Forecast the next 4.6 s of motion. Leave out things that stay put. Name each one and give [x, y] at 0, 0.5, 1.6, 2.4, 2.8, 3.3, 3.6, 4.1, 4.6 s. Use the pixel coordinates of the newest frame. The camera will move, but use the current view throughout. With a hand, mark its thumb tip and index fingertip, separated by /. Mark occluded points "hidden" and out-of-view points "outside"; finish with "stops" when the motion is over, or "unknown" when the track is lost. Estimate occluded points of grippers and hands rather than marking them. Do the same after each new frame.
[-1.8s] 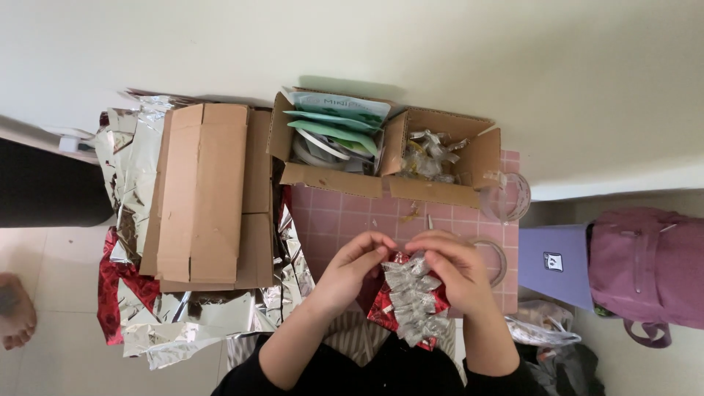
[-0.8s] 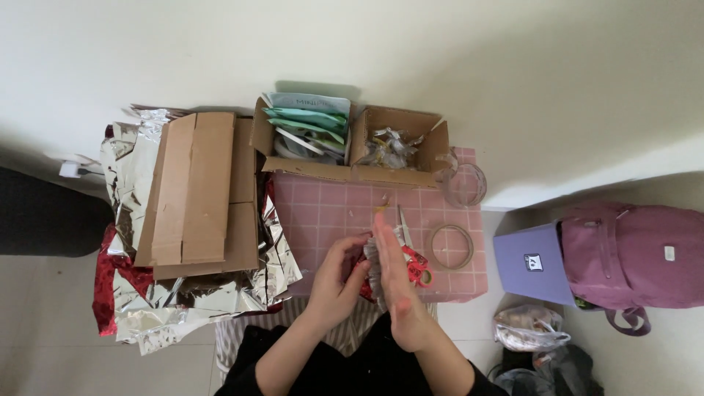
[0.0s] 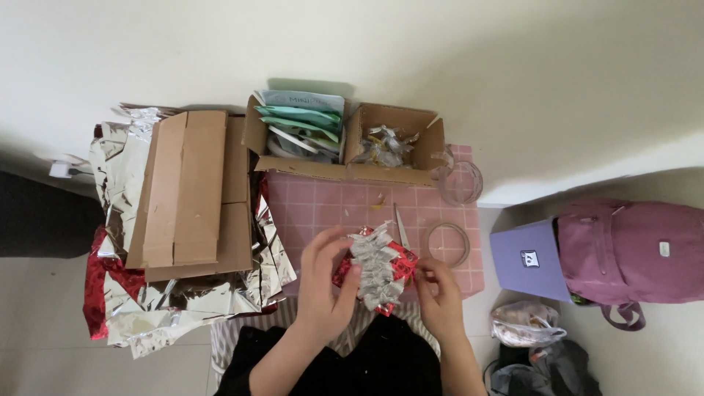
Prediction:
red foil gift box with silver ruffle: [375, 270] [385, 262] [382, 268] [379, 271] [380, 273] [381, 272] [382, 272] [380, 282] [381, 296]
pink-handled scissors: [405, 244] [402, 247] [395, 314] [390, 301] [390, 300] [387, 304] [389, 302] [412, 309] [411, 319]
left hand: [356, 266]/[353, 241] [432, 322]/[434, 310] [386, 303]/[390, 282] [381, 305]/[386, 284] [382, 308]/[387, 285] [384, 308]/[387, 286] [384, 308]/[387, 286] [382, 318]/[387, 320] [384, 332]/[386, 309]
right hand: [419, 274]/[415, 267] [406, 283]/[415, 254] [377, 368]/[398, 318] [369, 341]/[391, 310] [367, 345]/[389, 315] [362, 350]/[384, 316] [366, 346]/[384, 315] [403, 372]/[407, 320] [401, 382]/[405, 332]

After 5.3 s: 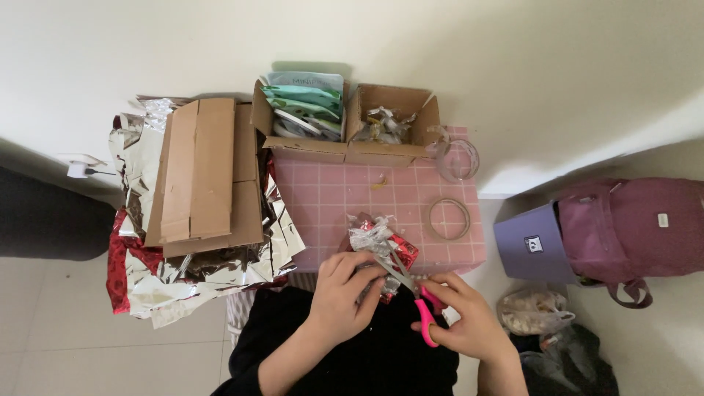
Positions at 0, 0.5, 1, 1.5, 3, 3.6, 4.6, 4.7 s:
red foil gift box with silver ruffle: [382, 249] [381, 249] [380, 247] [378, 247] [378, 255] [387, 258] [375, 264] [375, 264]
pink-handled scissors: [415, 289] [408, 287] [415, 294] [418, 294] [421, 270] [409, 269] [401, 266] [400, 266]
left hand: [380, 280]/[384, 271] [380, 280]/[387, 268] [378, 277]/[387, 267] [378, 279]/[386, 265] [370, 266]/[371, 241] [382, 233]/[383, 222] [370, 234]/[376, 231] [367, 234]/[378, 231]
right hand: [415, 324]/[414, 286] [406, 320]/[410, 284] [408, 332]/[412, 300] [415, 331]/[415, 300] [410, 307]/[409, 271] [392, 301]/[398, 273] [390, 307]/[401, 272] [389, 307]/[400, 268]

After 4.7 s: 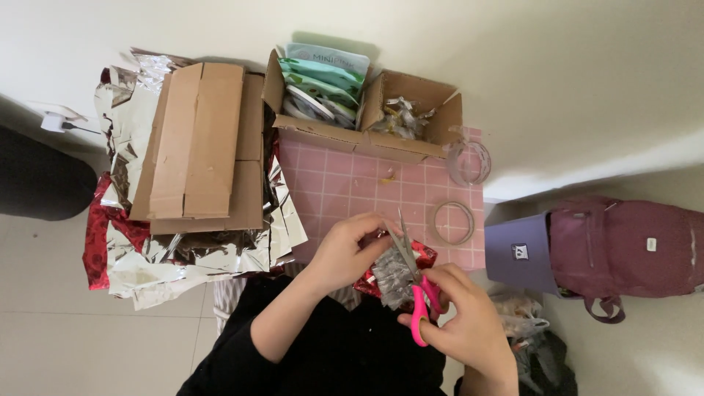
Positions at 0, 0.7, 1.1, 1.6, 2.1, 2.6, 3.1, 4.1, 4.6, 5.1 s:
red foil gift box with silver ruffle: [394, 272] [394, 272] [393, 271] [390, 270] [390, 269] [390, 263] [387, 250] stops
pink-handled scissors: [417, 275] [419, 260] [417, 261] [421, 263] [415, 263] [423, 260] [426, 245] [442, 263] [401, 296] [387, 285]
left hand: [388, 239]/[401, 237] [393, 239]/[368, 225] [391, 237]/[370, 224] [385, 235]/[364, 223] [386, 236]/[363, 224] [382, 231]/[363, 221] [367, 240]/[357, 221] [357, 226]/[349, 218] [356, 227]/[347, 219] [356, 232]/[344, 225]
right hand: [402, 317]/[417, 278] [427, 299]/[420, 264] [419, 297]/[417, 268] [417, 302]/[420, 267] [415, 297]/[417, 271] [410, 293]/[417, 263] [403, 271]/[416, 245] [414, 299]/[429, 264] [414, 327]/[388, 321] [376, 327]/[367, 298]

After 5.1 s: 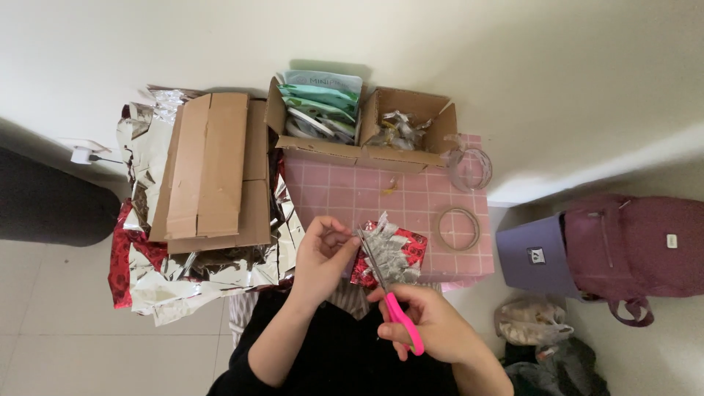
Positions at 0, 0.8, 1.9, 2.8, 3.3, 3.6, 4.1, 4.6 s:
red foil gift box with silver ruffle: [389, 256] [389, 257] [391, 258] [384, 248] [394, 248] [393, 246] [395, 252] [360, 216]
pink-handled scissors: [387, 290] [386, 289] [389, 288] [449, 280] [445, 279] [450, 258] [404, 216] hidden
left hand: [356, 240]/[343, 233] [357, 240]/[346, 237] [340, 243]/[322, 241] [365, 262]/[361, 223] [370, 260]/[389, 252] [379, 260]/[368, 218] [391, 304]/[366, 219] [350, 243]/[338, 227]
right hand: [378, 331]/[369, 304] [379, 322]/[369, 303] [377, 326]/[373, 306] [448, 323]/[415, 283] [419, 312]/[434, 276] [423, 281]/[454, 257] [415, 258]/[418, 254] [409, 239]/[408, 235]

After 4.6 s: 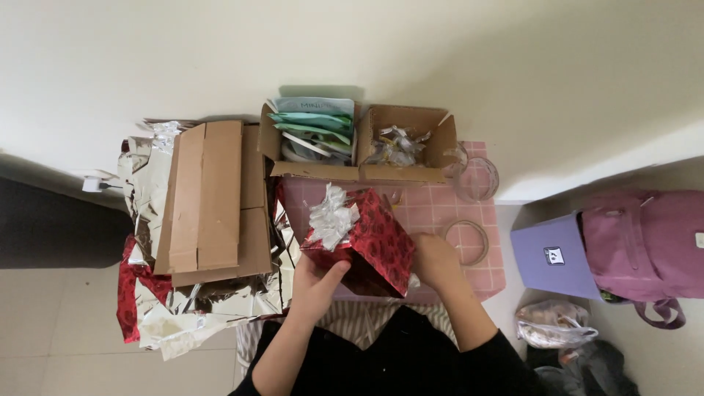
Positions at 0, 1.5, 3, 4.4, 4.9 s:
red foil gift box with silver ruffle: [357, 240] [372, 246] [360, 251] [369, 256] [369, 259]
pink-handled scissors: hidden [383, 202] [383, 202] [412, 237] [380, 302]
left hand: [349, 269]/[336, 253] [370, 279]/[340, 223] [341, 220]/[344, 219] [330, 234]/[336, 232] [329, 240]/[334, 240]
right hand: [411, 258]/[410, 253] [401, 252]/[396, 208] [367, 244]/[352, 226] [421, 264]/[422, 251] [408, 339]/[388, 306]

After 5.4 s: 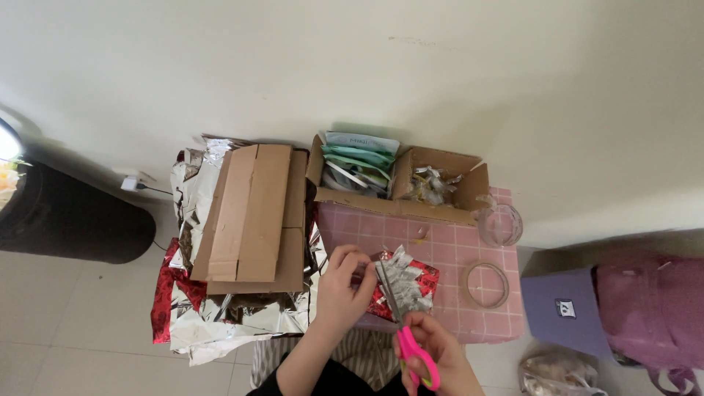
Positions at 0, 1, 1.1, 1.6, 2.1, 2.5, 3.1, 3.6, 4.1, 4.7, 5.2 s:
pink-handled scissors: [400, 323] [393, 310] [393, 310] [395, 309] [391, 311] [429, 333] [440, 282] [434, 257] [434, 257] hidden hidden
left hand: [370, 266]/[369, 265] [368, 266]/[370, 269] [368, 267]/[370, 270] [368, 272]/[371, 272] [365, 272]/[368, 273] [351, 262]/[364, 266] [410, 292]/[401, 254] [395, 280]/[409, 254] [410, 289]/[407, 256] [410, 294]/[405, 275] [408, 297]/[403, 288]
right hand: [407, 358]/[400, 329] [387, 343]/[389, 320] [387, 343]/[388, 320] [388, 343]/[392, 319] [384, 347]/[390, 321] [451, 386]/[417, 325] [428, 310]/[438, 293] [437, 294]/[436, 287] [424, 286]/[431, 265] [419, 283]/[429, 267] [421, 289]/[412, 277]

